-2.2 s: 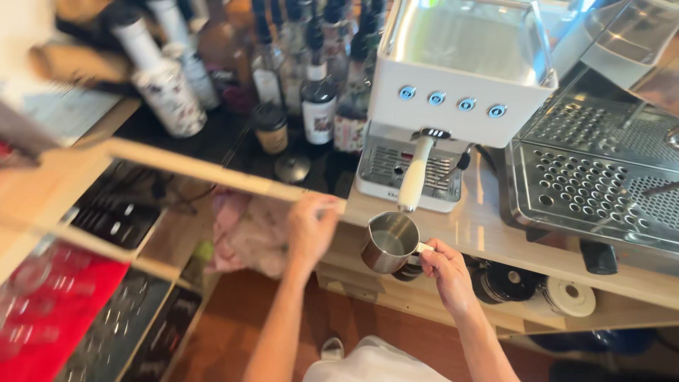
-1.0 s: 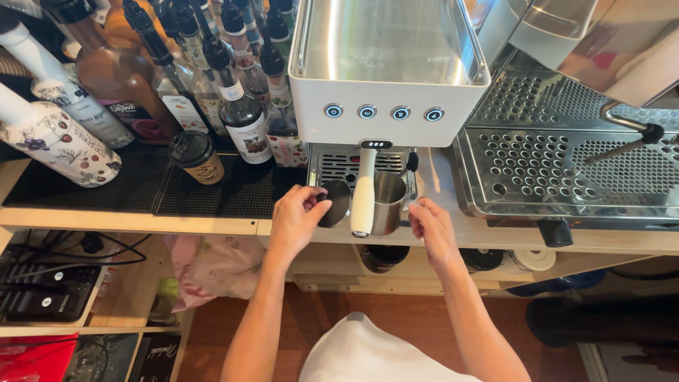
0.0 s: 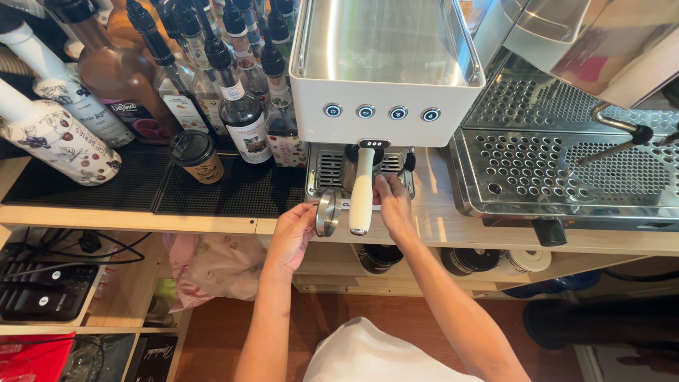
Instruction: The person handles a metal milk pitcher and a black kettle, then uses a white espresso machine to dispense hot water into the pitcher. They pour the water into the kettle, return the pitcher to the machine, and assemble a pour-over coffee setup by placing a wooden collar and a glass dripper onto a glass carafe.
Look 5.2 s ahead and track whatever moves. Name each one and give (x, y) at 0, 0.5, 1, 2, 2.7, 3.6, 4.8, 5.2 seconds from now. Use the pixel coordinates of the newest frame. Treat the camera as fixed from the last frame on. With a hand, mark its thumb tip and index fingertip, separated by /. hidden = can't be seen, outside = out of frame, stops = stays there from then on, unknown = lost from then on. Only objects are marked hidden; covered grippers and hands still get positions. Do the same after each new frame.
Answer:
round metal kettle lid: (327, 213) (351, 243) (552, 339) hidden hidden hidden hidden hidden
left hand: (315, 208)/(322, 205) (339, 235)/(347, 228) (536, 318)/(557, 324) unknown
right hand: (379, 176)/(375, 187) (383, 195)/(387, 183) (594, 364)/(574, 334) unknown

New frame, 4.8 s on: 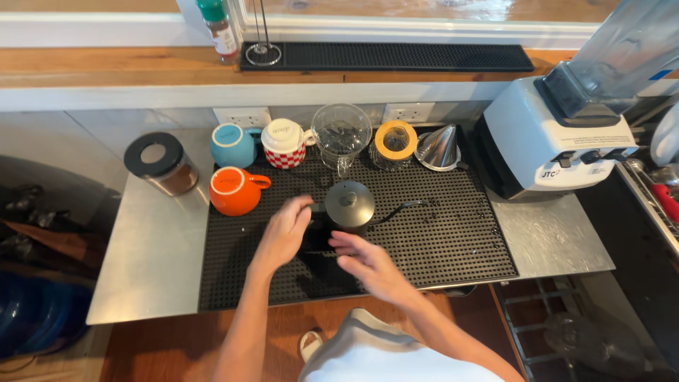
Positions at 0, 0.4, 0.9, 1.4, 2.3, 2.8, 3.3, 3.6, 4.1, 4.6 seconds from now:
round metal kettle lid: (349, 203) (348, 209) (364, 221) (404, 210) (459, 197) stops
black gooseneck kettle: (349, 213) (348, 219) (361, 228) (395, 223) (446, 208) stops
small black spout cap: (420, 202) (391, 199) (355, 196) (322, 193) (391, 185) (378, 184) (378, 182) (401, 197) hidden hidden
left hand: (310, 207)/(309, 193) (322, 252)/(321, 245) (356, 281)/(356, 276) (318, 207)/(316, 195) (389, 183)/(392, 182) (374, 182)/(378, 179) (374, 184)/(376, 178) (392, 194)/(398, 194) (284, 191)/(284, 186) (181, 230)/(183, 224)
right hand: (343, 261)/(335, 236) (326, 255)/(322, 238) (372, 259)/(364, 258) (436, 217)/(435, 222) (485, 197)/(481, 202) (485, 197)/(482, 201) (521, 181)/(527, 178) (416, 220)/(419, 201) (388, 248)/(386, 237) (277, 241)/(275, 236)

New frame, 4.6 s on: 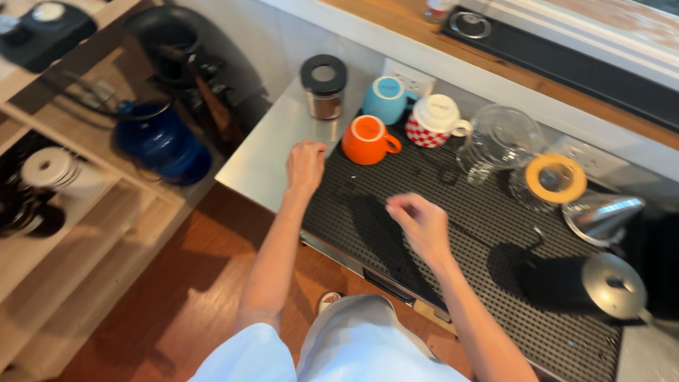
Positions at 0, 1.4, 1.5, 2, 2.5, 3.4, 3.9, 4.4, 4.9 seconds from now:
clear glass carafe: (498, 142) (498, 142) (498, 142) (498, 142) (498, 142) (504, 153) (508, 161) (489, 164) (473, 183)
left hand: (320, 152)/(324, 148) (322, 130)/(307, 99) (331, 116)/(311, 76) (338, 111)/(328, 84) (343, 112)/(336, 81) (475, 182)/(493, 194) (468, 187)/(477, 185) (440, 152)/(444, 153) (437, 154)/(441, 155)
right hand: (391, 210)/(391, 204) (366, 179)/(368, 175) (372, 181)/(373, 177) (448, 222)/(450, 218) (604, 226)/(612, 217) (511, 126)/(527, 120) (543, 167)/(558, 137) (504, 204)/(536, 158) (458, 216)/(511, 188)

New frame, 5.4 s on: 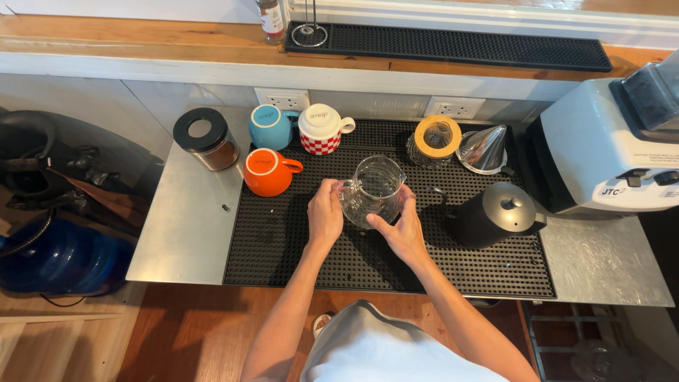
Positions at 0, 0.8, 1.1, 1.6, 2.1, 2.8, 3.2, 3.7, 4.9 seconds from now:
left hand: (334, 190)/(339, 184) (339, 195)/(343, 177) (343, 179)/(354, 169) (349, 171)/(365, 163) (337, 156)/(337, 153) (331, 183)/(332, 181) (340, 180)/(343, 174) (352, 201)/(343, 178) (348, 193)/(349, 195)
right hand: (367, 218)/(399, 184) (377, 241)/(410, 192) (373, 227)/(407, 174) (373, 214)/(381, 158) (374, 227)/(404, 180) (429, 236)/(432, 249) (435, 240)/(431, 252) (402, 225)/(395, 216) (470, 254)/(461, 221)

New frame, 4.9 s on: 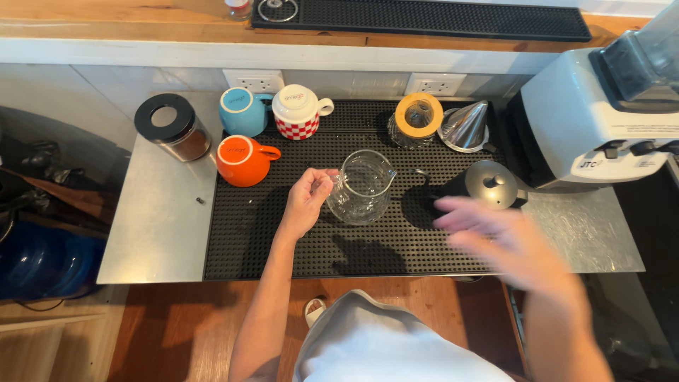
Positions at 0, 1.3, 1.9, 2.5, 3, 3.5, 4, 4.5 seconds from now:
wooden ring collar: (418, 115) (418, 115) (414, 118) (429, 83) (364, 176) (363, 173) (362, 174) (370, 171)
left hand: (330, 182)/(331, 184) (331, 179)/(335, 182) (333, 181)/(335, 183) (333, 181)/(335, 183) (331, 178)/(334, 179) (330, 177)/(334, 179) (328, 181)/(332, 179) (347, 201)/(329, 152)
right hand: (458, 239)/(448, 205) (460, 125)/(463, 81) (423, 147)/(402, 92) (433, 105)/(418, 57) (386, 207)/(340, 153) (383, 206)/(341, 149) (380, 213)/(343, 134) (388, 203)/(422, 147)

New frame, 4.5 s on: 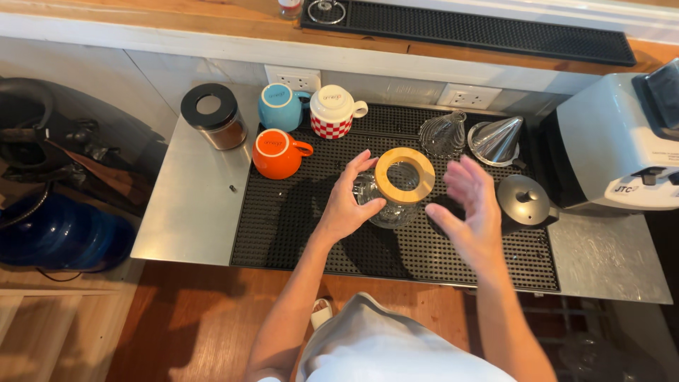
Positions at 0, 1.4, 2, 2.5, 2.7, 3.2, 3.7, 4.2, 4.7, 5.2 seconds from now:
round metal kettle lid: (523, 199) (523, 199) (523, 199) (530, 191) (538, 184) (541, 185) (550, 186) stops
black gooseneck kettle: (512, 206) (512, 206) (512, 206) (517, 203) (524, 196) (523, 196) (530, 197) stops
left hand: (381, 202)/(367, 152) (390, 203)/(376, 152) (370, 184)/(373, 169) (368, 177)/(372, 174) (368, 178)/(371, 175) (365, 178)/(369, 175) (364, 178)/(367, 175) (369, 177)/(372, 171) (369, 178)/(375, 160) (371, 177)/(377, 161)
right hand: (425, 208)/(464, 156) (406, 232)/(448, 190) (583, 204)/(573, 202) (557, 181)/(551, 195) (563, 175)/(562, 193) (573, 174)/(559, 192) (627, 190)/(610, 188) (441, 219)/(471, 178) (392, 208)/(435, 143) (395, 210)/(438, 144)

